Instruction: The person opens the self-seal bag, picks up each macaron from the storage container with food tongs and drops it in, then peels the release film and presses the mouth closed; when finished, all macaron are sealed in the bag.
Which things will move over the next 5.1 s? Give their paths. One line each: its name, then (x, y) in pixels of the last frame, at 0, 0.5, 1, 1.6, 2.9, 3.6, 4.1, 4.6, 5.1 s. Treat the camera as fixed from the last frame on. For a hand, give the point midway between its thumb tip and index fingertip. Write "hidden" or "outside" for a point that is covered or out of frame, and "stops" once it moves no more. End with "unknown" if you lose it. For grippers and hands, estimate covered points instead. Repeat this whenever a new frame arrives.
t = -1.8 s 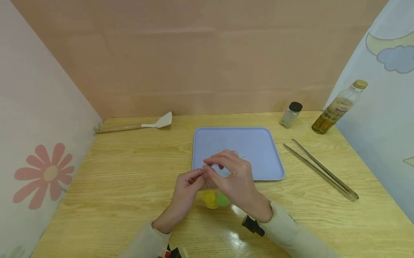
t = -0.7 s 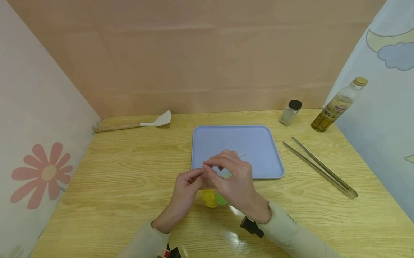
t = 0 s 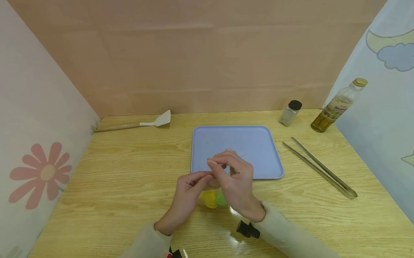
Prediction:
clear self-seal bag of macarons: (213, 193) (214, 193) (215, 192) (219, 189) (225, 187) (226, 186) (228, 185) (228, 183) (226, 182)
thin release film strip: hidden hidden hidden hidden (259, 155) (277, 152) (289, 147) (293, 144) (300, 134)
right hand: (211, 165) (214, 162) (217, 158) (230, 149) (273, 126) (304, 117) (320, 114) (327, 110) (307, 111)

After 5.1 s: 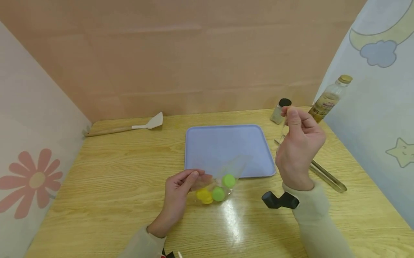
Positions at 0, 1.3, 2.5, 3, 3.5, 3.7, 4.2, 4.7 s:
thin release film strip: (283, 129) (275, 135) (282, 158) stops
left hand: (203, 174) (203, 173) (202, 173) (202, 173) (201, 172) (200, 171) (196, 168) (193, 167)
right hand: (293, 107) (285, 130) (295, 166) (294, 165) (247, 166) (239, 166) stops

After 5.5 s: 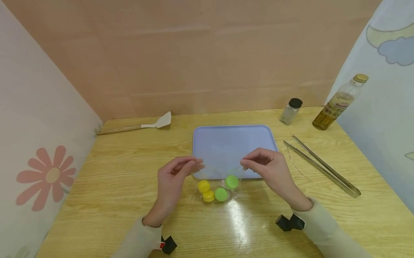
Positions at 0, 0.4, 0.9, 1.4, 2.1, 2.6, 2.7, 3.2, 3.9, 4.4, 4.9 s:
left hand: (197, 163) (196, 163) (195, 164) (194, 167) (191, 170) (192, 170) (192, 170) (193, 169) stops

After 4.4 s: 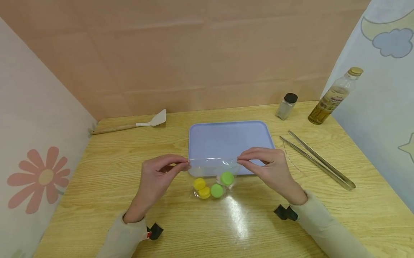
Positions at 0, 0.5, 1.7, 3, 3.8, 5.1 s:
left hand: (189, 167) (189, 165) (192, 162) (204, 165) (216, 166) (194, 170)
right hand: (244, 164) (243, 163) (240, 162) (231, 163) (221, 166) (240, 171)

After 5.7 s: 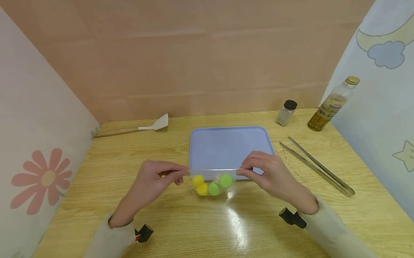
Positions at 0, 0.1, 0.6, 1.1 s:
clear self-seal bag of macarons: (212, 182) (209, 182) (178, 187) (166, 179)
left hand: (189, 175) (184, 174) (148, 178) (140, 161)
right hand: (241, 177) (238, 176) (204, 178) (186, 162)

